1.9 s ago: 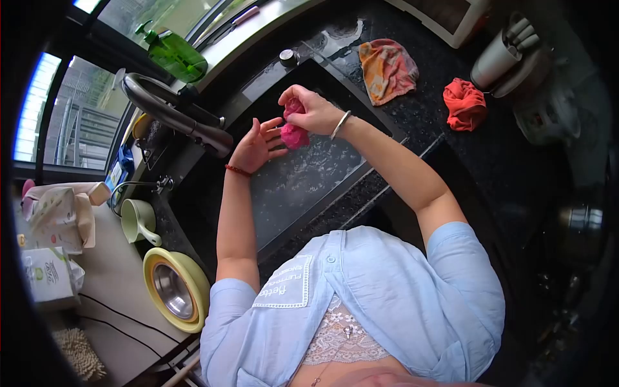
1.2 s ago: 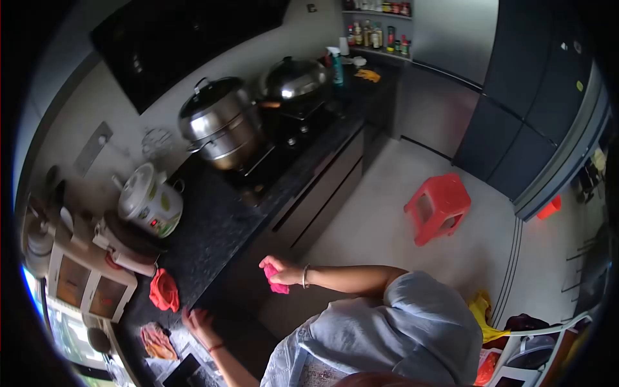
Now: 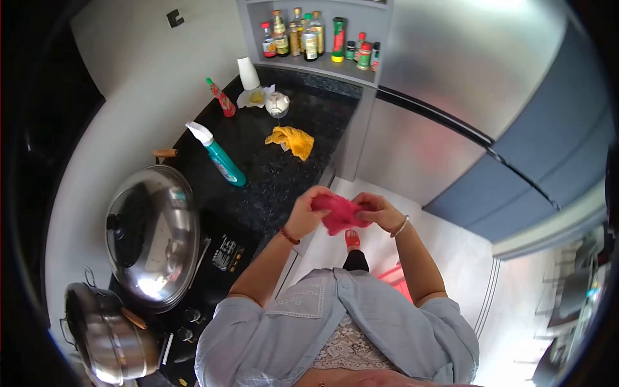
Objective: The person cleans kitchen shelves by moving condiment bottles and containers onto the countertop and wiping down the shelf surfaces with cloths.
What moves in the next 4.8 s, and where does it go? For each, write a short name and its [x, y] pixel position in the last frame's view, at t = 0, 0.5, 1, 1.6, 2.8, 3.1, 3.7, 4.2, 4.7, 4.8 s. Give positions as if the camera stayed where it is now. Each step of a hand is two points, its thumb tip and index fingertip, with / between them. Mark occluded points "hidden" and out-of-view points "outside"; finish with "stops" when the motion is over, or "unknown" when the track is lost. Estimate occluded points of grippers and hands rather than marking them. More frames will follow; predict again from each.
pink cloth: [339, 213] [286, 168] [259, 182] stops
yellow cloth: [292, 141] [289, 135] [306, 121] [328, 85] [279, 55] [253, 12] [247, 39] [244, 26] [243, 18] [248, 39]
left hand: [327, 215]/[331, 195] [277, 157]/[278, 141] [293, 129]/[286, 124] [339, 88]/[337, 86] [290, 106]/[294, 105] [287, 104]/[289, 105] [276, 104]/[281, 104] [270, 104]/[275, 102] [271, 109]/[275, 109] [273, 108]/[277, 108]
right hand: [357, 212]/[353, 209] [292, 133]/[298, 128] [303, 115]/[299, 112] [341, 93]/[335, 94] [271, 53]/[272, 52] [242, 23]/[254, 12] [251, 49]/[245, 42] [246, 39]/[242, 30] [242, 32]/[239, 22] [248, 52]/[244, 43]

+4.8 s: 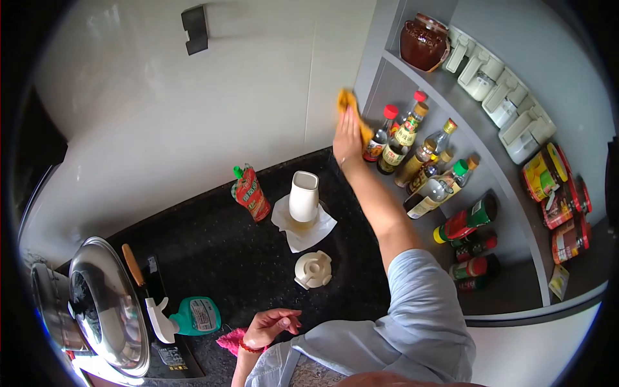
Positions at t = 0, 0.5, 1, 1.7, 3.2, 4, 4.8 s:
pink cloth: [231, 341] [231, 341] [231, 341] [231, 341] [231, 341] [261, 353] [427, 264]
yellow cloth: [353, 113] [357, 167] [366, 180] [420, 268] [417, 259] [389, 299] [389, 299]
red and green squeeze bottle: [465, 220] [465, 220] [465, 220] [465, 220] [367, 246] [370, 234] [370, 234]
left hand: [287, 319]/[297, 313] [288, 317]/[297, 311] [292, 312]/[301, 308] [333, 330]/[348, 325] [379, 259]/[368, 249] [264, 333]/[262, 325] [425, 308]/[441, 284]
right hand: [341, 130]/[345, 111] [347, 161]/[349, 148] [353, 195]/[355, 181] [403, 265]/[414, 247] [405, 257]/[411, 238] [352, 320]/[348, 312] [431, 275]/[450, 262]

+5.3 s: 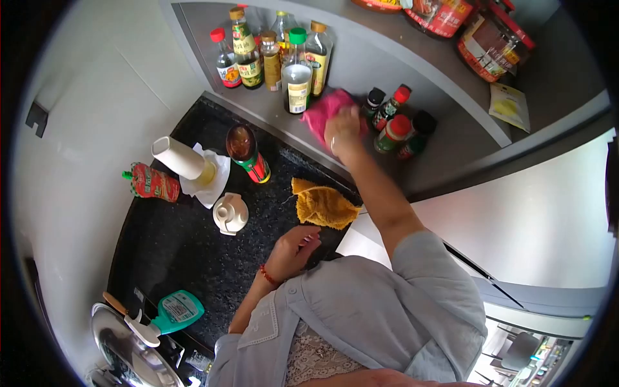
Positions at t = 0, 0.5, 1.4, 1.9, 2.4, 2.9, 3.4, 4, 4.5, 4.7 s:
pink cloth: [329, 113] [370, 60] [316, 14] [380, 35] [337, 106] [347, 157] [319, 131] [330, 140] [346, 157] [348, 156]
clear bottle with green cap: [297, 74] [297, 74] [297, 74] [297, 74] [297, 74] [297, 74] [297, 74] [295, 73] [321, 81] [350, 82]
left hand: [316, 244]/[317, 230] [312, 244]/[314, 233] [298, 244]/[300, 235] [283, 253]/[287, 244] [299, 252]/[303, 244] [311, 254]/[315, 247] [317, 242]/[321, 234] [305, 102]/[274, 91] [330, 112]/[309, 91] [353, 112]/[331, 90]
right hand: [331, 130]/[338, 125] [361, 68]/[369, 58] [331, 26]/[333, 19] [379, 43]/[388, 28] [328, 130]/[332, 121] [339, 173]/[353, 154] [307, 146]/[311, 124] [319, 156]/[320, 133] [343, 184]/[336, 161] [342, 184]/[336, 161]

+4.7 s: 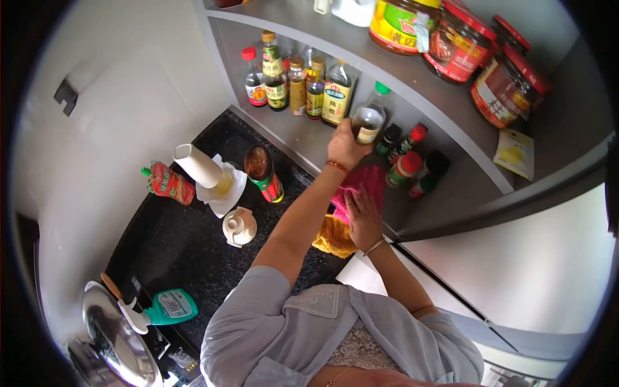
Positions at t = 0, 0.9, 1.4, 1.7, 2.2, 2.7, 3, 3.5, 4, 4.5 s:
pink cloth: [360, 189] [269, 127] [345, 181] [345, 179] [319, 156] [324, 162] [331, 175] stops
yellow cloth: [335, 237] [335, 237] [335, 237] [335, 237] [335, 237] [335, 237] [335, 237] [321, 224] [328, 229] [328, 229]
red and green squeeze bottle: [263, 174] [263, 174] [263, 174] [263, 174] [263, 174] [263, 174] [263, 174] [263, 174] [263, 174] [252, 187]
tall dark bottle with pale green label: [274, 72] [274, 72] [274, 72] [277, 79] [232, 82] [228, 112] [229, 130] [221, 125] stops
left hand: [370, 146]/[351, 122] [257, 182]/[259, 173] [264, 70]/[253, 61] [287, 53]/[266, 47] [237, 54]/[222, 51] [233, 94]/[218, 92] [232, 110]/[218, 113] [222, 106]/[209, 108] [218, 115]/[196, 108] [246, 241]/[198, 222]
right hand: [351, 215]/[348, 191] [271, 145]/[261, 129] [343, 201]/[340, 179] [343, 201]/[339, 178] [309, 171]/[304, 151] [320, 168]/[331, 157] [318, 213]/[323, 200] [322, 244]/[326, 222] [260, 203]/[284, 160] [254, 211]/[255, 197]

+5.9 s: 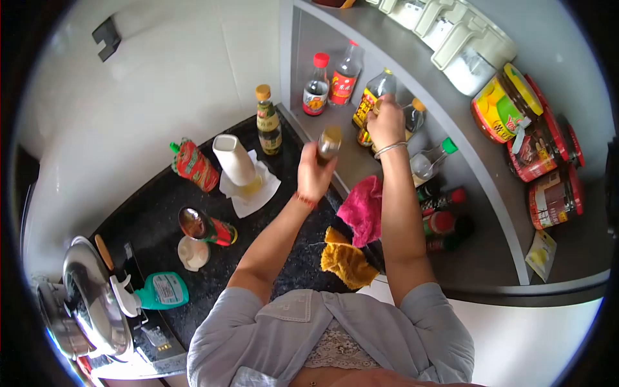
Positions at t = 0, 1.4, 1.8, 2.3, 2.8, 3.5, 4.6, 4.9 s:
small golden-brown bottle: [328, 146] [212, 274] stops
small dark oil bottle with yellow label: [373, 126] [245, 214] stops
square vinegar bottle with orange cap: [412, 116] [403, 125] [380, 135] [281, 185] stops
clear bottle with yellow label and gold cap: [373, 98] [373, 98] [373, 98] [373, 98] [373, 98] [358, 172] [257, 270] [254, 268]
short red-capped bottle with white and red label: [315, 86] [315, 86] [315, 86] [315, 86] [315, 86] [315, 86] [326, 94] [334, 210]
left hand: [335, 161]/[325, 147] [232, 297]/[205, 297] [251, 294]/[237, 291] [271, 287]/[267, 280] [265, 285]/[263, 278] [286, 282]/[276, 268] [280, 277]/[253, 261] [275, 273]/[254, 260]
right hand: [371, 111]/[381, 103] [387, 115]/[422, 105] [366, 122]/[397, 115] [267, 187]/[283, 164] [307, 159]/[330, 125] [363, 148]/[384, 143] [320, 83]/[337, 80] [326, 204]/[339, 191]

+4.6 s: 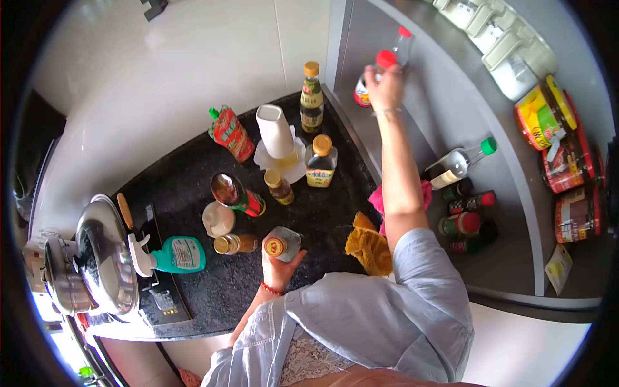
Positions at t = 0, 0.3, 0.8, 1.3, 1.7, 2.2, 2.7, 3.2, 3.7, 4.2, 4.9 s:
yellow cloth: [368, 246] [368, 246] [368, 246] [368, 246] [368, 246] [368, 246] [368, 246] [367, 243] [410, 126] [367, 111] [358, 96]
short red-capped bottle with white and red label: [372, 79] [369, 194] [313, 225] [315, 229] stops
clear red-capped bottle with red label: [400, 48] [400, 48] [400, 48] [400, 48] [393, 69] [352, 189] [343, 194] stops
left hand: [302, 255]/[279, 235] [299, 250]/[280, 234] [291, 272]/[266, 247] [281, 273]/[268, 260] [282, 271]/[273, 269] [288, 276]/[279, 280] [293, 283]/[282, 284] [294, 286]/[282, 287] [284, 282]/[275, 285] [281, 277]/[272, 285] [279, 282]/[271, 290]
right hand: [369, 68]/[385, 68] [365, 185]/[379, 174] [305, 233]/[314, 220] [386, 81]/[401, 78] [390, 53]/[410, 51] [351, 176]/[368, 169] [387, 214]/[400, 201] [378, 242]/[378, 234] [392, 118]/[405, 120] [360, 112]/[366, 105] [345, 102]/[356, 93]

